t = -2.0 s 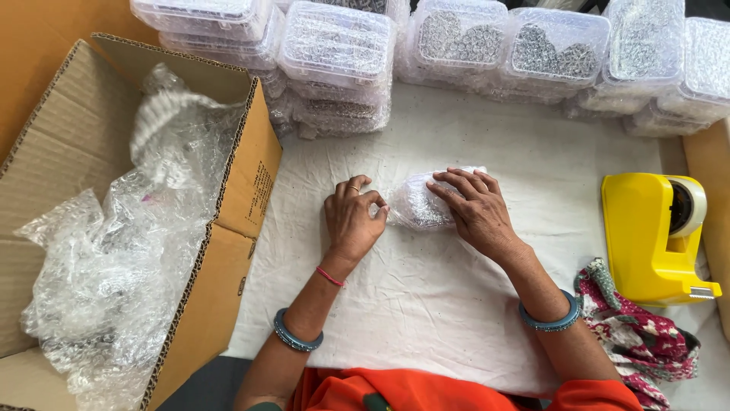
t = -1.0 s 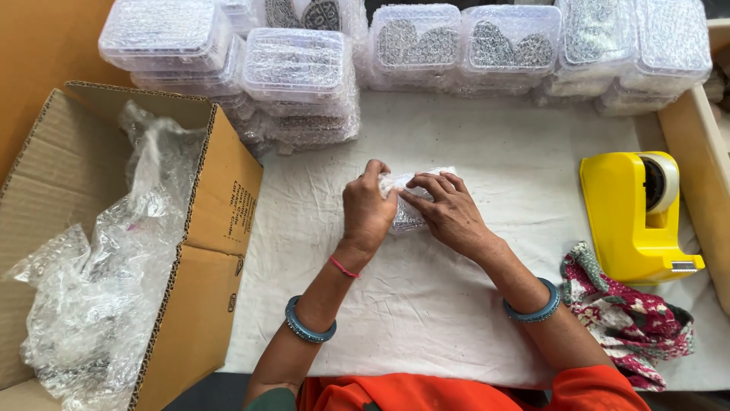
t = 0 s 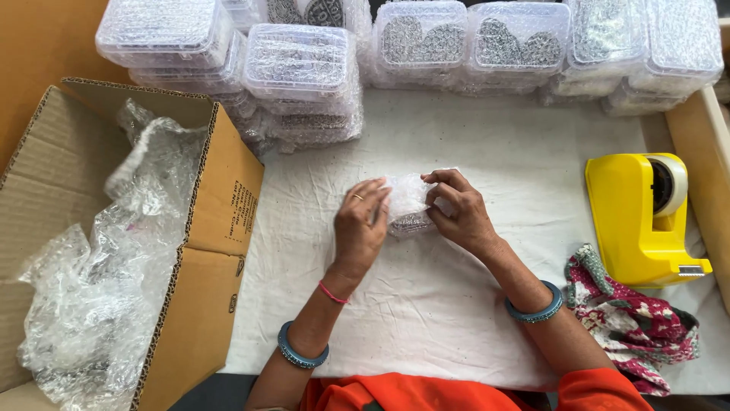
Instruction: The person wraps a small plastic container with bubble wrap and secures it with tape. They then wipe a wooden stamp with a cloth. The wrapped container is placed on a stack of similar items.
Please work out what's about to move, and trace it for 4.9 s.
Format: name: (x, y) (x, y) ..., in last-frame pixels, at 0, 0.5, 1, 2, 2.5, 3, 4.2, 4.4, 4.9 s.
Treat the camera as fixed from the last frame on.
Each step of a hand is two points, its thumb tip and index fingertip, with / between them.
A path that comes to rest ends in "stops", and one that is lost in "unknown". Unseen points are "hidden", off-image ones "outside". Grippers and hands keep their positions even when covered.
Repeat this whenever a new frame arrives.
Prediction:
small bubble-wrapped plastic container: (420, 202) (422, 198) (418, 201) (406, 200) (405, 200) (401, 203) (398, 205) (396, 204) (391, 205)
left hand: (385, 200)/(388, 189) (414, 213)/(403, 175) (403, 194)/(387, 188) (322, 201)/(327, 190) (342, 204)/(339, 195) (307, 212)/(300, 192) (324, 214)/(322, 201) (311, 215)/(313, 201) (316, 219)/(308, 221)
right hand: (430, 205)/(431, 203) (416, 204)/(423, 192) (421, 198)/(428, 178) (421, 195)/(419, 184) (420, 196)/(419, 186) (418, 197)/(415, 187) (415, 196)/(413, 187) (412, 198)/(408, 189) (409, 198)/(406, 189)

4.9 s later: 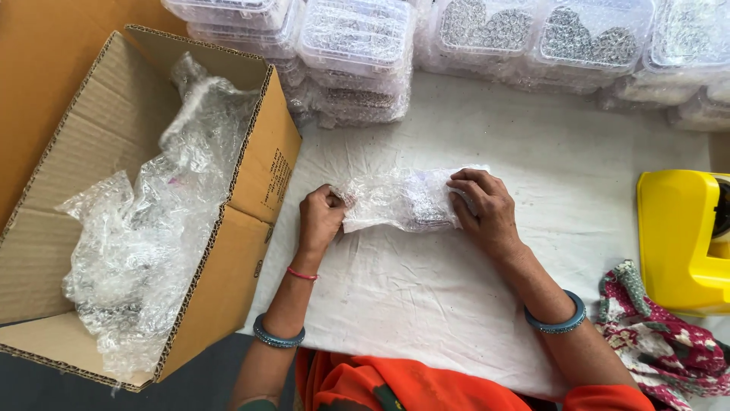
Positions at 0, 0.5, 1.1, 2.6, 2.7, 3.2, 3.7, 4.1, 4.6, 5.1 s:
small bubble-wrapped plastic container: (431, 199) (429, 203) (428, 200) (474, 173) (474, 175) (479, 180) (477, 177) stops
left hand: (352, 200)/(343, 201) (353, 208)/(348, 194) (348, 207)/(344, 214) (383, 172)/(385, 162) (394, 171)/(397, 161) (398, 197)/(405, 185) (386, 164)/(382, 165) (407, 168)/(398, 160) (397, 166)/(391, 167) (402, 159)/(391, 154)
right hand: (452, 194)/(451, 184) (453, 196)/(450, 187) (451, 195)/(447, 184) (481, 211)/(503, 166) (483, 213)/(505, 169) (483, 214)/(507, 174) stops

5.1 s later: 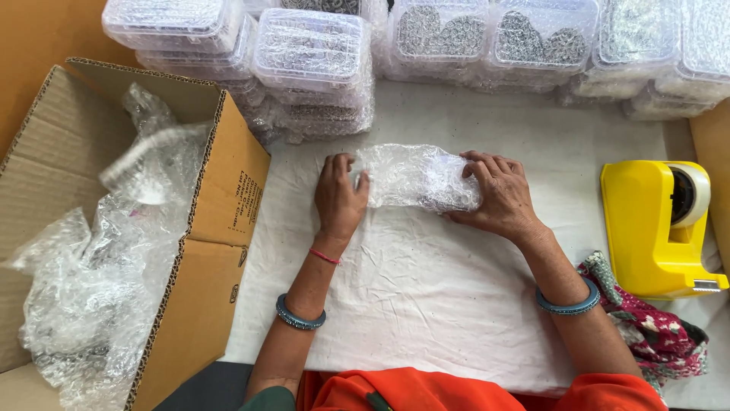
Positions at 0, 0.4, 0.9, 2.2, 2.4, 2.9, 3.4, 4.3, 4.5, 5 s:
left hand: (365, 171)/(353, 167) (368, 173)/(360, 170) (324, 166)/(321, 166) (404, 180)/(400, 157) (400, 179)/(402, 169) (406, 177)/(394, 175) (402, 171)/(392, 156) (423, 189)/(430, 167) (420, 189)/(421, 175) (417, 173)/(418, 156)
right hand: (446, 216)/(466, 177) (445, 217)/(466, 177) (445, 216)/(466, 176) (446, 218)/(467, 177) (447, 218)/(467, 178) (448, 218)/(468, 177) (445, 218)/(466, 178) (444, 220)/(441, 173) stops

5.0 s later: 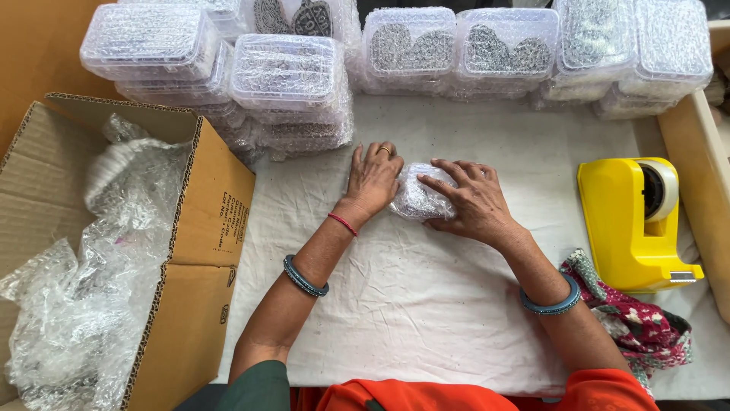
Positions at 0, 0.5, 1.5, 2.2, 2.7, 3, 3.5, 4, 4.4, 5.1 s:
left hand: (397, 182)/(396, 165) (385, 186)/(392, 183) (382, 180)/(373, 184) (381, 203)/(378, 203) (387, 201)/(360, 189) (392, 180)/(376, 167) (425, 182)/(406, 159) (438, 218)/(423, 182) (439, 225)/(431, 180) (423, 195)/(409, 164)
right hand: (427, 226)/(419, 179) (428, 228)/(419, 180) (427, 230)/(421, 180) (426, 228)/(420, 179) (426, 227)/(420, 179) (427, 226)/(420, 181) (426, 229)/(426, 175) (431, 224)/(440, 155) (440, 195)/(436, 190) (437, 202)/(437, 164)

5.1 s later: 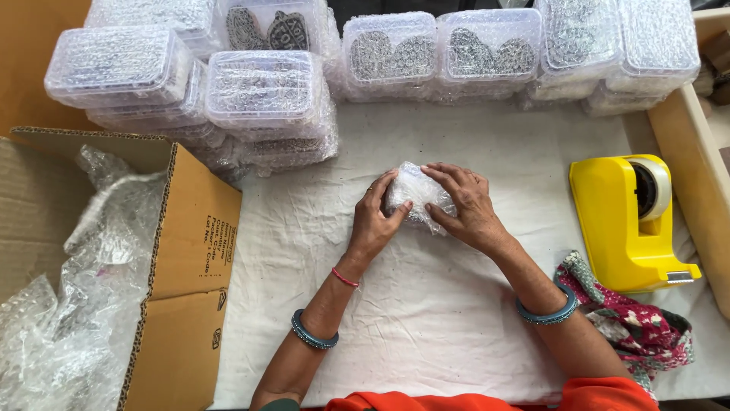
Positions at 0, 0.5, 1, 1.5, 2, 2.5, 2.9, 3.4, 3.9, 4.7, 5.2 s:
left hand: (411, 201)/(395, 171) (412, 206)/(408, 170) (412, 209)/(402, 166) (427, 217)/(414, 172) (433, 216)/(412, 169) (425, 212)/(414, 170) (421, 203)/(420, 174) (421, 204)/(413, 192) (420, 204)/(411, 194) (423, 208)/(415, 197) (424, 210)/(417, 197)
right hand: (426, 208)/(423, 170) (431, 190)/(433, 177) (425, 192)/(437, 186) (451, 218)/(435, 184) (447, 187)/(455, 179) (441, 209)/(440, 199) (438, 199)/(437, 185) (436, 204)/(435, 186) (455, 181)/(465, 182) (431, 207)/(428, 184) (449, 183)/(442, 167)

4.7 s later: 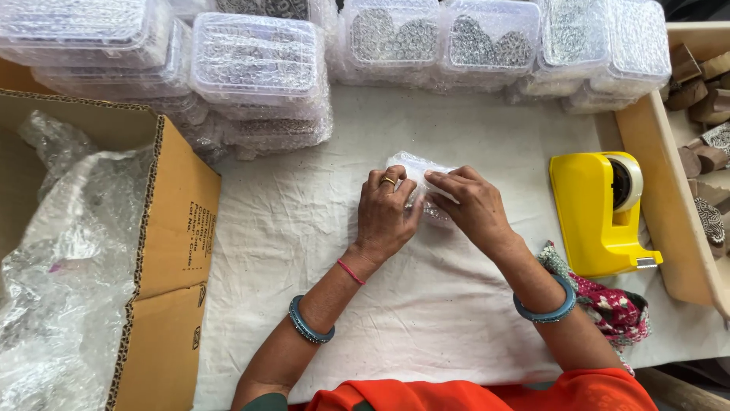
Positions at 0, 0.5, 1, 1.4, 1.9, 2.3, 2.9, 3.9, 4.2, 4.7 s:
strip of clear tape: hidden hidden hidden hidden hidden hidden hidden (659, 248) (643, 277) (627, 262)
left hand: (421, 199)/(413, 188) (420, 201)/(413, 187) (420, 202)/(411, 175) (421, 200)/(424, 170) (423, 200)/(424, 182) (430, 213)/(426, 187) (434, 219)/(428, 190) (431, 216)/(426, 190) (430, 216)/(426, 190) (428, 217)/(421, 187)
right hand: (429, 198)/(427, 175) (451, 174)/(443, 157) (429, 189)/(425, 164) (430, 180)/(427, 162) (452, 194)/(444, 175) (435, 210)/(433, 187) (663, 226)/(667, 218) (672, 269)/(668, 274) (647, 288)/(641, 289) (635, 270)/(628, 268)

